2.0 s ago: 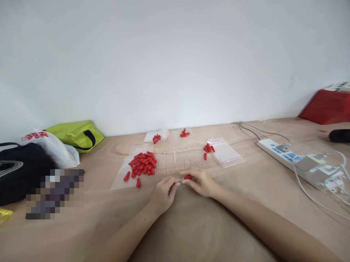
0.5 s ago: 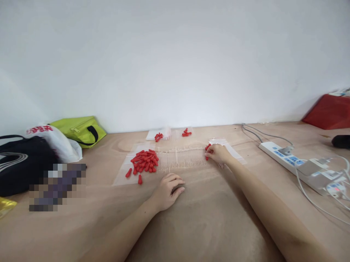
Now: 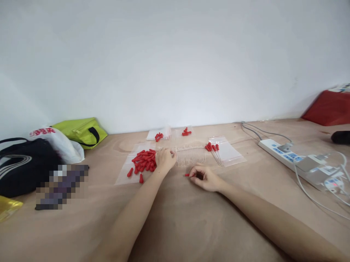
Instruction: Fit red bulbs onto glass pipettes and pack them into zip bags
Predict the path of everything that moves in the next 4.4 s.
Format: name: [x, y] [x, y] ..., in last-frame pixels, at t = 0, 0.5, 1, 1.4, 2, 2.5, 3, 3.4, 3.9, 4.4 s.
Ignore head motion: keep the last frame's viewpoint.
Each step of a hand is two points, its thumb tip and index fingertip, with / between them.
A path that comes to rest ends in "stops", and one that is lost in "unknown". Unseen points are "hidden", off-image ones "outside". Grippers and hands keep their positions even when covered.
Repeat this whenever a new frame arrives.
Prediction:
red rubber bulb: [189, 175] [193, 172] [191, 171] [191, 172] [192, 175] [194, 177] [193, 176] [192, 178] [194, 160] [215, 148]
clear glass pipette: hidden hidden [180, 173] [182, 174] [182, 176] [182, 177] [182, 177] [182, 179] [186, 170] [221, 157]
left hand: [175, 153]/[173, 154] [177, 149]/[175, 151] [178, 175]/[181, 174] [178, 176]/[183, 174] [175, 177]/[184, 176] [175, 179]/[184, 178] [176, 178]/[184, 177] [176, 180]/[183, 179] [182, 180]/[183, 167] [180, 181]/[183, 175]
right hand: [191, 178]/[191, 178] [192, 174]/[187, 171] [191, 173]/[187, 173] [190, 175]/[188, 175] [191, 178]/[189, 180] [190, 180]/[188, 180] [189, 179]/[187, 179] [188, 181]/[185, 181] [190, 164]/[189, 158] [216, 145]/[214, 140]

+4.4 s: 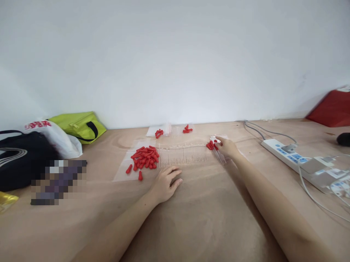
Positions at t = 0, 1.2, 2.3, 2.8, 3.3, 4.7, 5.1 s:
red rubber bulb: hidden [195, 157] [191, 172] [191, 168] [190, 170] [191, 176] [190, 172]
clear glass pipette: hidden hidden hidden [181, 169] [180, 171] [181, 177] [181, 173]
left hand: [180, 180]/[183, 173] [176, 177]/[178, 170] [170, 152]/[168, 153] [176, 172]/[179, 172] [178, 172]/[180, 174] [180, 177]/[184, 180] [180, 174]/[184, 175]
right hand: [217, 143]/[216, 138] [195, 158]/[192, 157] [189, 175]/[187, 174] [191, 170]/[188, 171] [190, 172]/[186, 172] [186, 180]/[186, 179] [184, 176]/[185, 176]

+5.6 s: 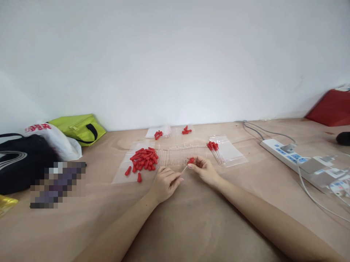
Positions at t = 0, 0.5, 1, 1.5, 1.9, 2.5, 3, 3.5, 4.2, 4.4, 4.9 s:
red rubber bulb: [191, 161] [216, 140] [216, 146] hidden hidden hidden hidden hidden hidden hidden hidden
clear glass pipette: [183, 171] [222, 151] hidden hidden hidden hidden hidden hidden hidden hidden hidden
red rubber bulb: [139, 178] [139, 178] [139, 178] [140, 176] [140, 175] [174, 172] [174, 173] [178, 177] [178, 179] stops
clear glass pipette: hidden hidden hidden hidden hidden [193, 163] [187, 170] [188, 175] [188, 177] stops
left hand: [182, 179]/[182, 178] [183, 183]/[187, 178] [183, 182]/[187, 177] [154, 174]/[149, 173] [140, 175]/[140, 174] [175, 173]/[178, 173] [177, 174]/[179, 173] [179, 177]/[183, 176] [179, 179]/[181, 180] [180, 179]/[181, 181] [180, 181]/[181, 183]
right hand: [188, 166]/[186, 161] [216, 142]/[215, 135] [212, 144]/[213, 142] [206, 152]/[209, 157] [204, 152]/[206, 159] [199, 167]/[193, 163] [195, 172]/[186, 168] [192, 175]/[185, 174] [192, 177]/[187, 177] [192, 177]/[188, 179] [192, 178]/[189, 181]

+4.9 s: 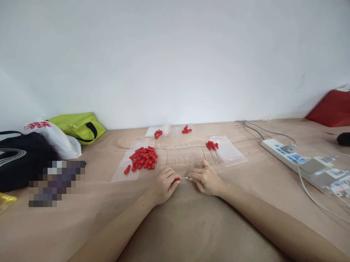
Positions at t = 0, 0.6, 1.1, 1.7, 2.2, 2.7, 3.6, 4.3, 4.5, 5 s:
red rubber bulb: [178, 179] [178, 180] [177, 176] [205, 143] stops
clear glass pipette: [188, 178] [187, 180] [186, 176] [209, 152] hidden hidden [210, 155] stops
red rubber bulb: hidden hidden hidden hidden hidden [150, 162] [171, 172] [176, 174] [176, 176] [176, 178]
clear glass pipette: hidden hidden hidden hidden hidden hidden [186, 169] [187, 172] [186, 173] [186, 176]
left hand: [179, 180]/[180, 183] [180, 182]/[182, 183] [179, 178]/[182, 176] [173, 174]/[175, 175] [161, 163]/[159, 165] [155, 161]/[152, 157] [175, 173]/[176, 166] [178, 175]/[179, 176] [178, 175]/[179, 177] [178, 178]/[178, 180]
right hand: [191, 177]/[188, 180] [189, 179]/[186, 181] [188, 178]/[186, 177] [209, 149]/[209, 150] [205, 152]/[207, 155] [206, 153]/[208, 155] [192, 170]/[188, 170] [191, 172]/[186, 172] [192, 172]/[185, 172] [190, 175]/[187, 178]

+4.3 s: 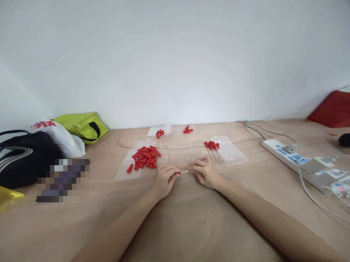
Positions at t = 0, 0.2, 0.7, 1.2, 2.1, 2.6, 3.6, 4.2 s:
red rubber bulb: [178, 173] [178, 175] [177, 176] [179, 178] [206, 144] [202, 145] hidden [206, 144]
clear glass pipette: [188, 171] [188, 172] [188, 175] [187, 177] [211, 152] [207, 152] hidden [210, 154]
left hand: [179, 174]/[181, 175] [179, 174]/[181, 176] [179, 176]/[180, 179] [181, 178]/[181, 181] [178, 176]/[181, 175] [177, 176]/[180, 175] [160, 152]/[156, 154] [177, 176]/[177, 172]
right hand: [193, 171]/[187, 171] [193, 171]/[187, 171] [191, 175]/[189, 177] [189, 177]/[188, 180] [212, 149]/[213, 148] [207, 149]/[207, 151] [205, 151]/[204, 152] [193, 170]/[190, 168]

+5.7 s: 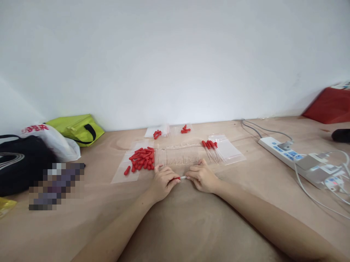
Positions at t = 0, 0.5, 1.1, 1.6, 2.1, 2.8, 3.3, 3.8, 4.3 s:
red rubber bulb: [177, 178] [176, 180] [197, 142] [204, 144] stops
clear glass pipette: [187, 177] [186, 179] [203, 149] [209, 152] hidden hidden hidden [208, 154] [208, 154]
red rubber bulb: hidden hidden hidden hidden hidden hidden [145, 159] [175, 172] [175, 172]
clear glass pipette: hidden hidden hidden hidden hidden [195, 156] [195, 161] [186, 170] [186, 171]
left hand: [179, 178]/[179, 181] [180, 181]/[180, 182] [175, 177]/[177, 165] [177, 179]/[181, 169] [177, 179]/[181, 174] [146, 163]/[144, 164] [147, 159]/[147, 160] [175, 173]/[179, 173] [177, 173]/[179, 173]
right hand: [189, 177]/[186, 179] [186, 179]/[185, 182] [204, 152]/[201, 150] [209, 148]/[211, 149] [199, 151]/[201, 152] [197, 159]/[199, 161] [196, 164]/[198, 167] [192, 171]/[188, 170] [191, 172]/[188, 172]

